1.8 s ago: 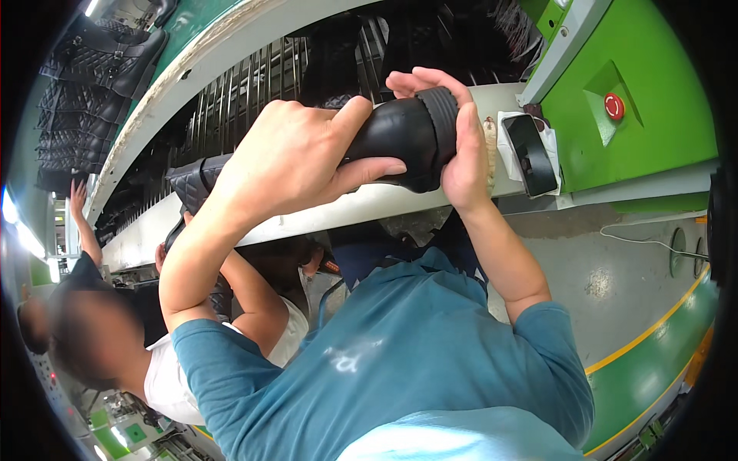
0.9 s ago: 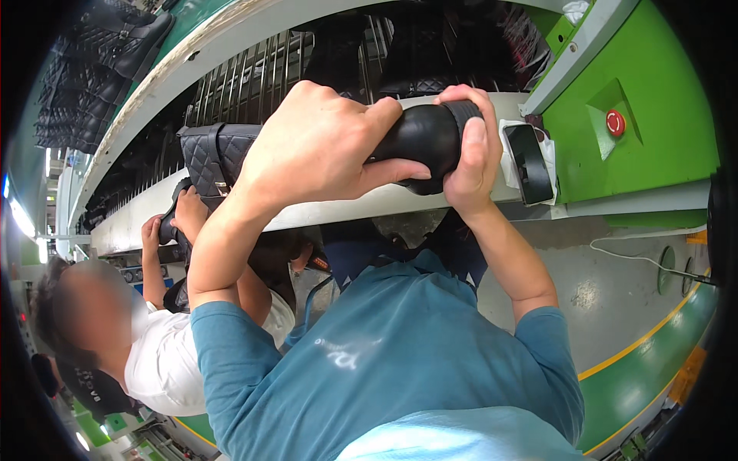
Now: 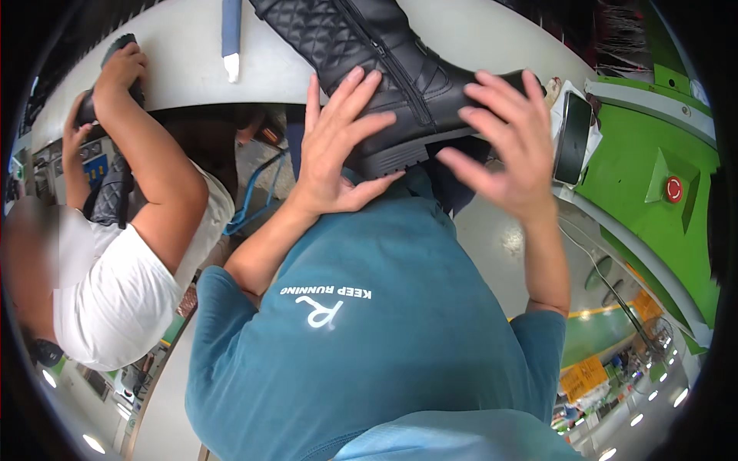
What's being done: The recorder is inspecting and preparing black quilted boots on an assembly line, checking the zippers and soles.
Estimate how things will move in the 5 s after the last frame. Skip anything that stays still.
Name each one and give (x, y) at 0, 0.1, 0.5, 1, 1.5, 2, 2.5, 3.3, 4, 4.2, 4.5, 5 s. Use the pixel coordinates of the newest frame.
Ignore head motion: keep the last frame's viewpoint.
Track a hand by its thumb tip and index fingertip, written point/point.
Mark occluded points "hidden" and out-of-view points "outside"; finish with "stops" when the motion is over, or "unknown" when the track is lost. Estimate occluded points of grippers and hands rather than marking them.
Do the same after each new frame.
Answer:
black quilted boot: (375, 63) (378, 73) (385, 81) (463, 80) (496, 71) (509, 48) (532, 26) hidden (157, 188) hidden hidden hidden
left hand: (396, 169)/(393, 116) (396, 171)/(398, 139) (407, 167)/(391, 137) (437, 179)/(383, 62) (382, 130)/(382, 71) (425, 107)/(418, 61) (423, 103)/(417, 68) (402, 130)/(397, 81) (265, 155)/(263, 114) (189, 146)/(175, 74) unknown
right hand: (455, 150)/(469, 114) (471, 142)/(479, 117) (472, 141)/(489, 116) (530, 179)/(618, 22) (457, 119)/(469, 95) (460, 107)/(469, 93) (444, 111)/(463, 62) (502, 124)/(563, 92) (439, 57)/(447, 34) (437, 60)/(446, 43) (440, 61)/(445, 48) (432, 60)/(435, 52)

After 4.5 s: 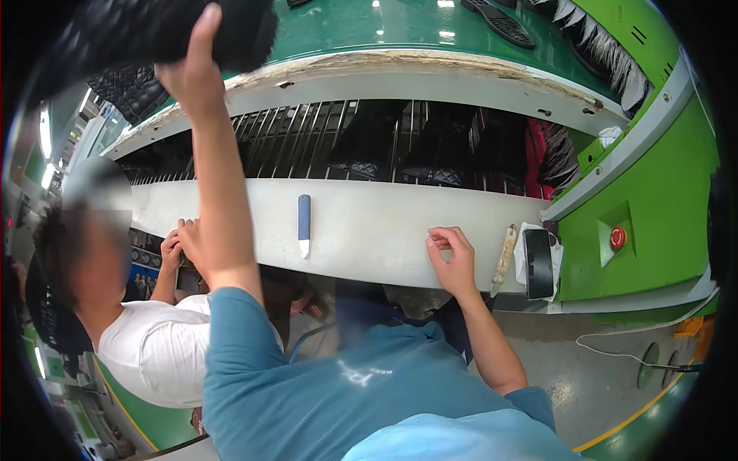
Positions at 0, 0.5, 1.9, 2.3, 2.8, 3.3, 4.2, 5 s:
black quilted boot: (161, 29) (205, 28) (229, 58) stops
black quilted boot: (367, 141) (367, 141) (390, 184) (429, 245) (417, 280) (423, 259) (482, 292) (478, 291)
left hand: (210, 15)/(198, 7) (218, 36)/(203, 40) (339, 126)/(336, 160) (409, 148)/(415, 174) (444, 179)/(435, 201) (363, 158)/(379, 189) (507, 284)/(491, 279) (573, 58)/(559, 39)
right hand: (429, 242)/(430, 232) (423, 243)/(424, 237) (443, 231)/(447, 218) (470, 255)/(464, 211) (428, 252)/(443, 224) (436, 230)/(435, 247) (488, 203)/(465, 198) (490, 230)/(471, 206)

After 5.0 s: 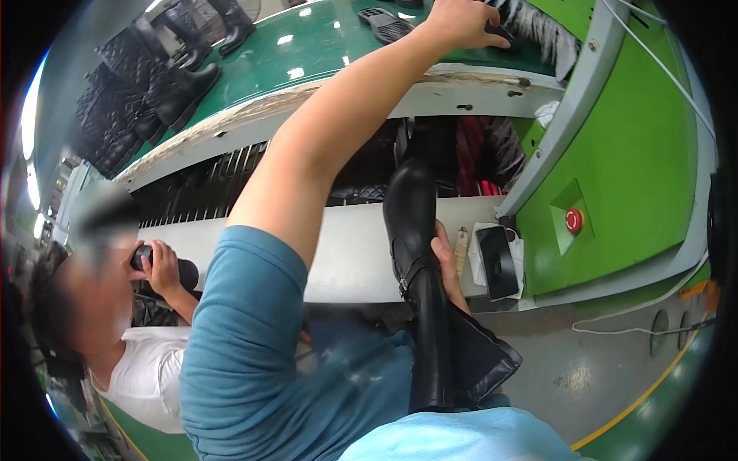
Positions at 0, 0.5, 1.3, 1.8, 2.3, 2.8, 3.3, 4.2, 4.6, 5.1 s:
black quilted boot: (436, 300) (441, 304) (444, 325) (391, 335) (385, 339) (386, 339) (388, 341) (385, 343) (386, 347) (375, 361)
black rubber sole: (498, 35) (450, 92) (335, 239) (322, 218) (321, 225) (324, 223) (327, 225) (320, 231) (324, 234) (322, 249)
left hand: (501, 45)/(485, 29) outside (344, 189)/(351, 180) (344, 221)/(354, 186) (367, 248)/(361, 200) (369, 247)/(362, 200) (369, 250)/(363, 203) (364, 258)/(357, 206) (363, 260)/(356, 213) (350, 285)/(332, 231)
right hand: (434, 238)/(418, 217) (441, 234)/(426, 213) (474, 262)/(407, 242) (410, 303)/(385, 265) (403, 311)/(388, 260) (403, 307)/(388, 259) (403, 308)/(386, 263) (401, 311)/(379, 273) (400, 313)/(377, 279) (391, 329)/(380, 280)

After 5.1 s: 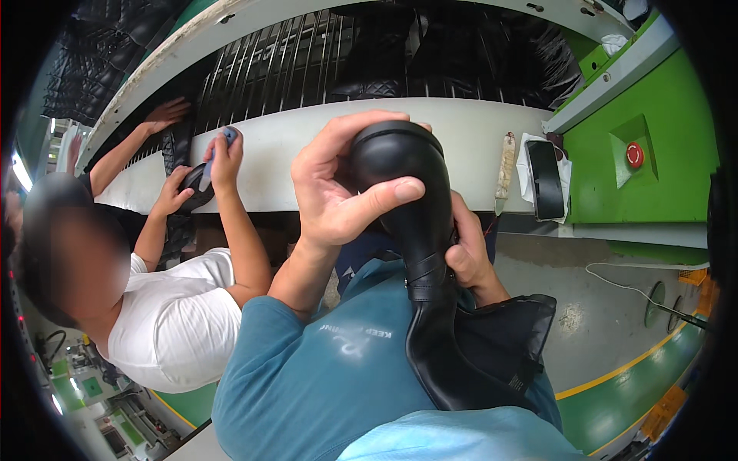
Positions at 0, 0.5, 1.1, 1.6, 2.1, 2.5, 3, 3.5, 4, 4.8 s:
black quilted boot: (438, 288) (451, 266) (472, 265) (479, 255) (475, 177) (436, 145) (421, 152) (425, 153) (432, 154) (456, 122)
black rubber sole: (398, 129) (393, 160) (415, 176) (411, 177) (434, 246) (443, 233) (417, 218) (419, 215) (429, 214) (469, 225)
left hand: (419, 186)/(395, 112) (368, 221)/(336, 138) (377, 245)/(370, 176) (386, 245)/(376, 185) (367, 272)/(358, 191) (387, 254)/(380, 211) (404, 237)/(396, 201) (406, 230)/(399, 205) (424, 226)/(397, 209) (446, 236)/(440, 221)
right hand: (453, 246)/(428, 185) (469, 214)/(484, 188) (499, 201)/(499, 185) (494, 192)/(487, 163) (520, 170)/(511, 146) (499, 140)/(496, 165) (427, 225)/(421, 199) (425, 219)/(429, 199) (439, 220)/(449, 197) (499, 152)/(504, 81)

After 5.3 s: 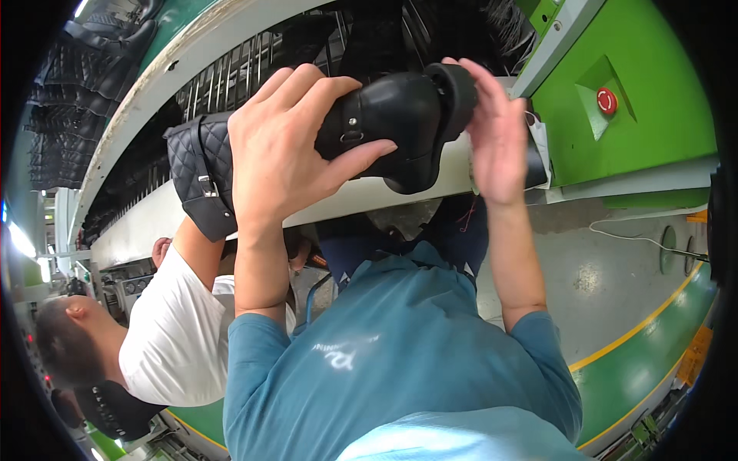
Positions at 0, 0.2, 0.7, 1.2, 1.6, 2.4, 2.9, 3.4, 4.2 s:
black quilted boot: (329, 138) (330, 138) (329, 150) (338, 182) (332, 193) (345, 163) (352, 167) (356, 170) (349, 153)
black rubber sole: (454, 104) (448, 112) (427, 125) (452, 155) (453, 177) (394, 203) (397, 203) (398, 202) (401, 196)
left hand: (375, 144)/(353, 87) (378, 155)/(351, 97) (382, 170)/(347, 109) (395, 214)/(363, 143) (392, 235)/(367, 166) (374, 228)/(360, 199) (389, 230)/(366, 213) (389, 230)/(365, 213) (384, 224)/(353, 198)
right hand: (534, 98)/(468, 56) (490, 78)/(427, 51) (446, 89)/(396, 76) (461, 155)/(433, 114) (451, 208)/(440, 146) (420, 197)/(421, 180) (419, 197)/(427, 182) (418, 194)/(417, 180) (436, 185)/(408, 135)

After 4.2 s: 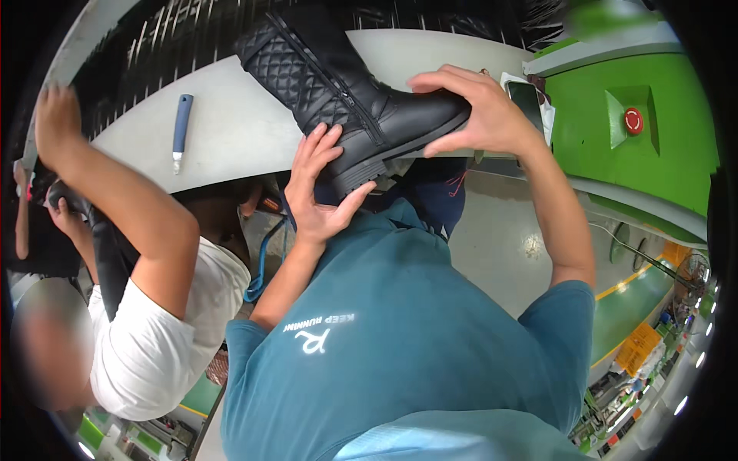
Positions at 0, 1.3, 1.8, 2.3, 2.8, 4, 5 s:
black quilted boot: (340, 92) (410, 85) (407, 81) (407, 80) (436, 74) hidden hidden
black rubber sole: (398, 152) (378, 150) (389, 143) (385, 165) (376, 173) hidden hidden
left hand: (371, 182)/(339, 149) (382, 153)/(367, 105) (385, 145)/(367, 107) (383, 165)/(366, 135) (323, 165)/(292, 115) unknown
right hand: (437, 146)/(419, 84) (403, 152)/(401, 138) (412, 153)/(421, 127) (435, 76)/(448, 51) (455, 96)/(460, 68) (380, 118)/(384, 95) (415, 32)/(418, 12)

